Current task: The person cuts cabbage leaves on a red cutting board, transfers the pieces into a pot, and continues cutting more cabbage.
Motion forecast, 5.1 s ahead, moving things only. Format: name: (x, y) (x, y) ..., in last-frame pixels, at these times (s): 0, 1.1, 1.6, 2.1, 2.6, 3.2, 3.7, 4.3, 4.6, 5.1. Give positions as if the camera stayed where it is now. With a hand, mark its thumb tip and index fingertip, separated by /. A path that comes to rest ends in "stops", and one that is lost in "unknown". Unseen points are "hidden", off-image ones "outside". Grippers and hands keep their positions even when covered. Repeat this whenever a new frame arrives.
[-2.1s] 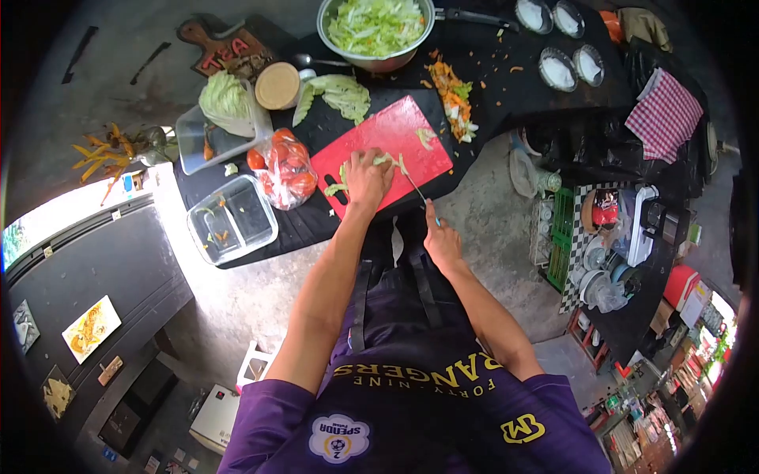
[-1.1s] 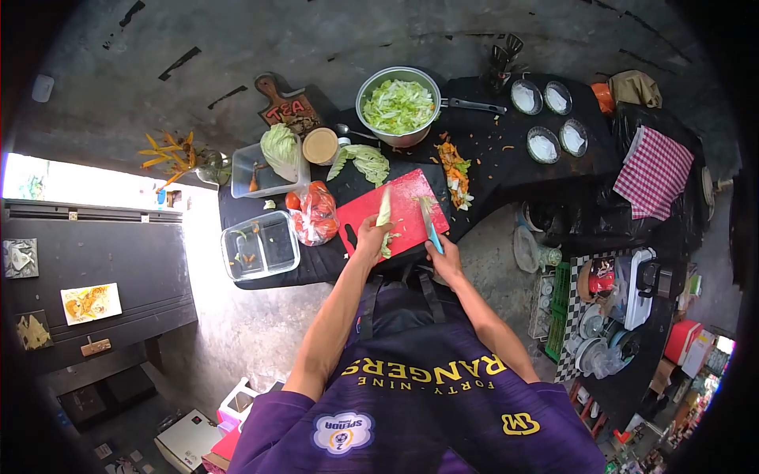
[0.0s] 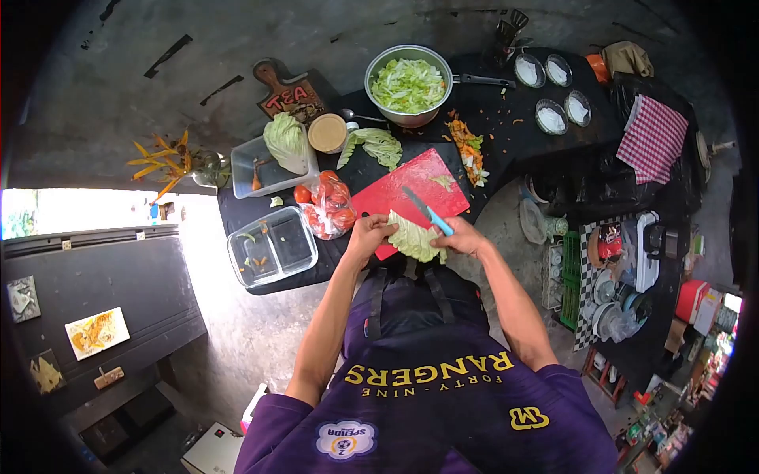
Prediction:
knife with blue handle: (427, 212) (429, 207) (430, 212) (428, 221) (432, 211) (415, 231) (420, 224) (409, 220) (411, 222) (396, 204)
single pale green cabbage leaf: (414, 238) (400, 203) (398, 200) (395, 203) (399, 202) (394, 201) (387, 198) (386, 197) (380, 199) (379, 200)
left hand: (396, 226)/(395, 223) (375, 211)/(376, 203) (413, 203)/(414, 195) (409, 195)/(409, 192) (395, 207)/(390, 196) (401, 208)/(402, 198) (400, 214)/(398, 209) (397, 215)/(398, 210) (389, 215)/(389, 212) (390, 216)/(390, 211)
right hand: (430, 246)/(438, 235) (432, 222)/(435, 225) (434, 229)/(436, 232) (430, 237)/(437, 244) (434, 225)/(440, 234) (422, 249)/(423, 258) (425, 239)/(430, 249) (414, 234)/(423, 243) (412, 234)/(419, 242) (413, 212)/(405, 202)

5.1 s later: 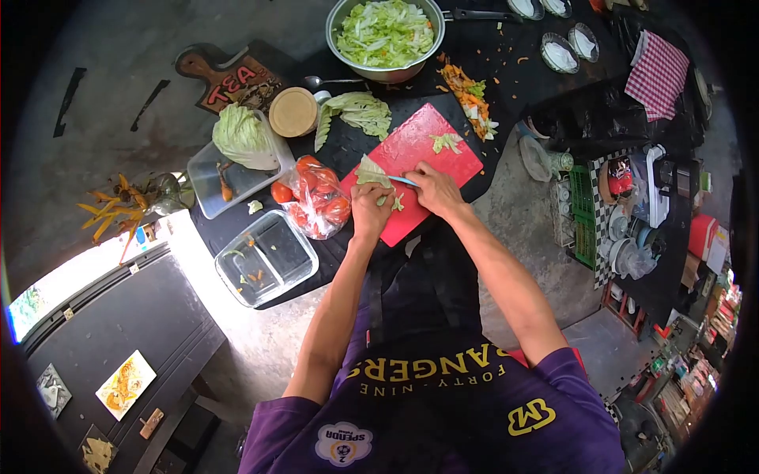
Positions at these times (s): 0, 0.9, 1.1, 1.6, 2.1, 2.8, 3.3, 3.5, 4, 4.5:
knife with blue handle: (396, 179) (486, 108) (449, 159) (427, 195) (434, 161) (445, 154) (421, 183) (419, 186) (429, 206) (454, 164)
single pale green cabbage leaf: (375, 179) (392, 170) (394, 171) (397, 173) (397, 187) (408, 184) (405, 180) (404, 179) (402, 178) (391, 186)
left hand: (392, 194)/(390, 189) (408, 194)/(406, 177) (404, 190)/(406, 170) (409, 189)/(406, 173) (403, 197)/(403, 182) (413, 191)/(408, 176) (412, 192)/(410, 181) (412, 191)/(410, 182) (409, 189)/(408, 180) (389, 192)/(389, 174)
right hand: (418, 185)/(407, 175) (480, 126)/(484, 120) (448, 174)/(447, 182) (433, 216)/(438, 220) (418, 188)/(432, 188) (431, 184)/(440, 181) (430, 201)/(435, 209) (426, 205)/(433, 213) (436, 230)/(443, 237) (464, 183)/(470, 189)

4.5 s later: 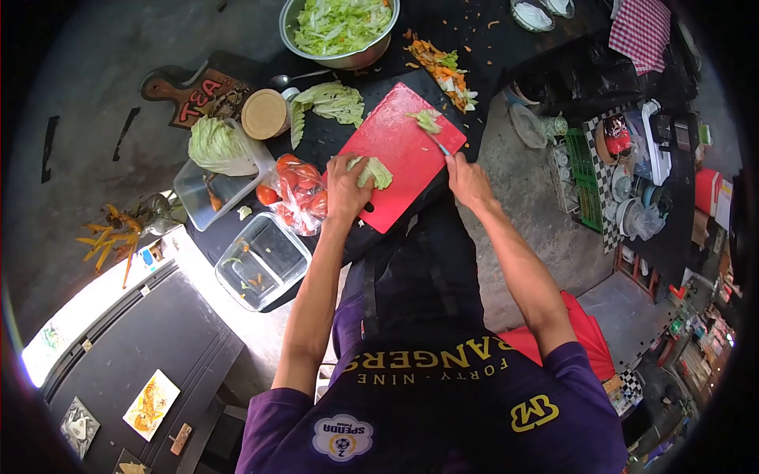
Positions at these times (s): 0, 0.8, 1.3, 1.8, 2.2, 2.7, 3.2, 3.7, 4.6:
knife with blue handle: (435, 141) (463, 123) (422, 99) (416, 108) (420, 161) (410, 128) (410, 144) (405, 166) (434, 140)
single pale green cabbage leaf: (372, 172) (391, 160) (392, 159) (391, 158) (391, 158) (384, 167) (391, 161) (391, 161) (382, 166)
left hand: (372, 178)/(369, 160) (396, 169)/(394, 154) (395, 170)/(393, 153) (397, 170)/(394, 154) (399, 172)/(393, 157) (392, 179)/(384, 166) (397, 171)/(393, 158) (398, 171)/(393, 158) (387, 175)/(378, 158)
right hand: (448, 159)/(456, 164) (446, 145)/(459, 148) (434, 119)/(438, 116) (423, 127)/(429, 118) (423, 179)/(432, 179) (397, 160)/(407, 158) (415, 164)/(423, 168) (415, 186)/(427, 193) (447, 157)/(457, 163)

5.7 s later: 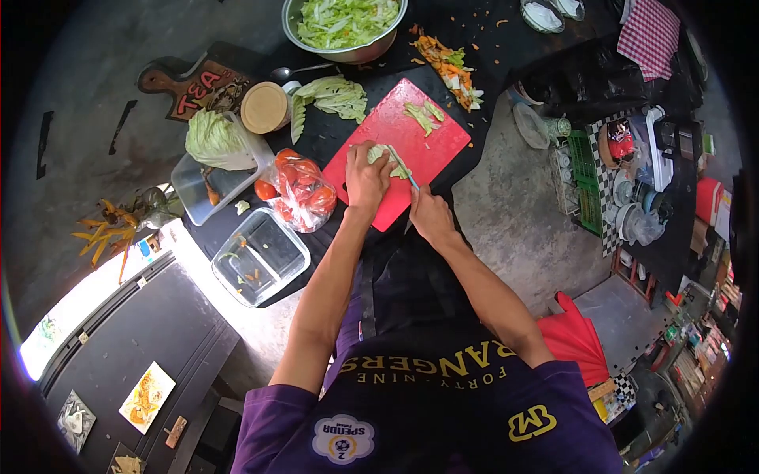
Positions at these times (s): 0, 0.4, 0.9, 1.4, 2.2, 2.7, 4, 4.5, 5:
knife with blue handle: (406, 171) (415, 186) (426, 156) (400, 174) (406, 188) (428, 138) (409, 188) (434, 150) (402, 169)
left hand: (393, 165)/(387, 153) (389, 166)/(384, 153) (386, 175)/(380, 158) (390, 174)/(382, 154) (387, 174)/(382, 155) (391, 175)/(382, 157) (392, 168)/(388, 156) (377, 175)/(373, 158) (388, 170)/(383, 156)
right hand: (412, 190)/(423, 197) (423, 208)/(434, 214) (430, 173)/(438, 180) (406, 192)/(417, 202) (411, 207)/(422, 216) (433, 162)/(442, 170) (415, 208)/(425, 217) (437, 167)/(445, 177) (411, 188)/(416, 197)

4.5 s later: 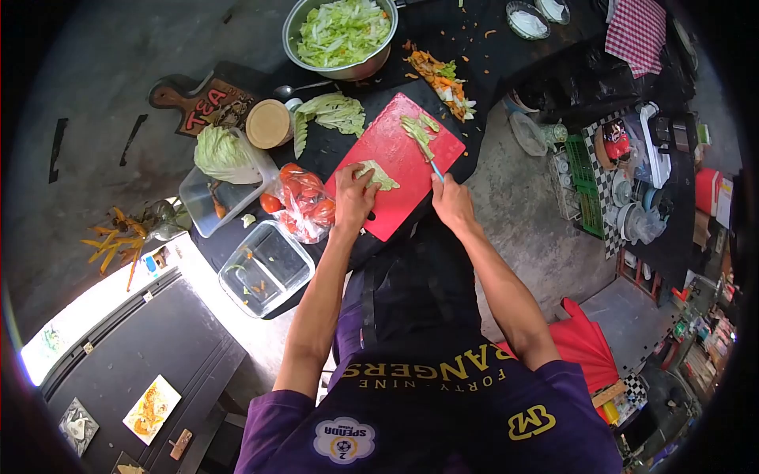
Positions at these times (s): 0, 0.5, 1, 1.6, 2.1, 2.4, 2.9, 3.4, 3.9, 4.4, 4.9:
knife with blue handle: (431, 160) (401, 179) (395, 177) (407, 199) (420, 163) (403, 186) (396, 190) (399, 196) (411, 180) (399, 184) (400, 188)
left hand: (377, 186)/(372, 170) (387, 181)/(382, 168) (384, 179)/(382, 169) (381, 178)/(380, 169) (382, 187)/(380, 174) (383, 187)/(380, 172) (384, 183)/(379, 170) (383, 182)/(378, 171) (377, 187)/(369, 174) (392, 185)/(382, 172) (386, 181)/(379, 169)
right hand: (433, 176)/(442, 185) (410, 198)/(415, 207) (400, 192)/(411, 204) (416, 217)/(426, 225) (430, 184)/(437, 192) (413, 203)/(418, 211) (403, 206)/(412, 214) (404, 217)/(413, 226) (423, 202)/(435, 207) (409, 203)/(416, 208) (408, 202)/(419, 209)

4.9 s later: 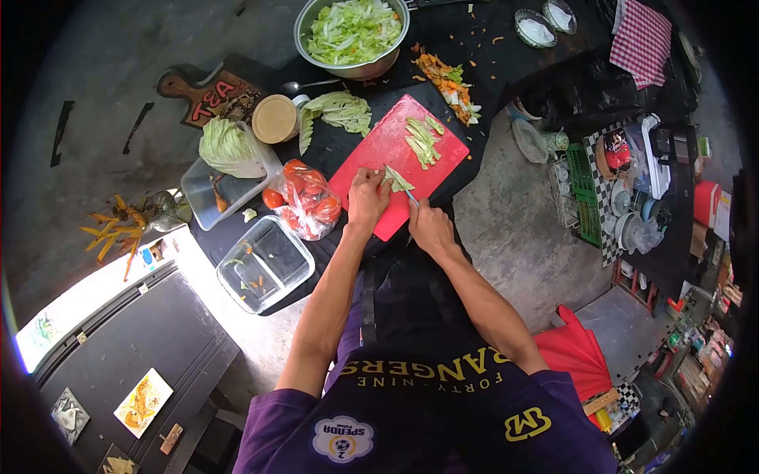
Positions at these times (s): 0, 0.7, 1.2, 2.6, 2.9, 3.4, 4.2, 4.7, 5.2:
knife with blue handle: (403, 188) (409, 196) (420, 189) (413, 208) (422, 184) (411, 193) (415, 207) (432, 183) (405, 194)
right hand: (411, 203)/(421, 210) (414, 213)/(425, 222) (434, 205)/(445, 208) (420, 226)/(432, 232) (430, 201)/(440, 207) (416, 211)/(420, 219) (421, 223)/(431, 230) (436, 198)/(447, 205) (408, 207)/(418, 216)

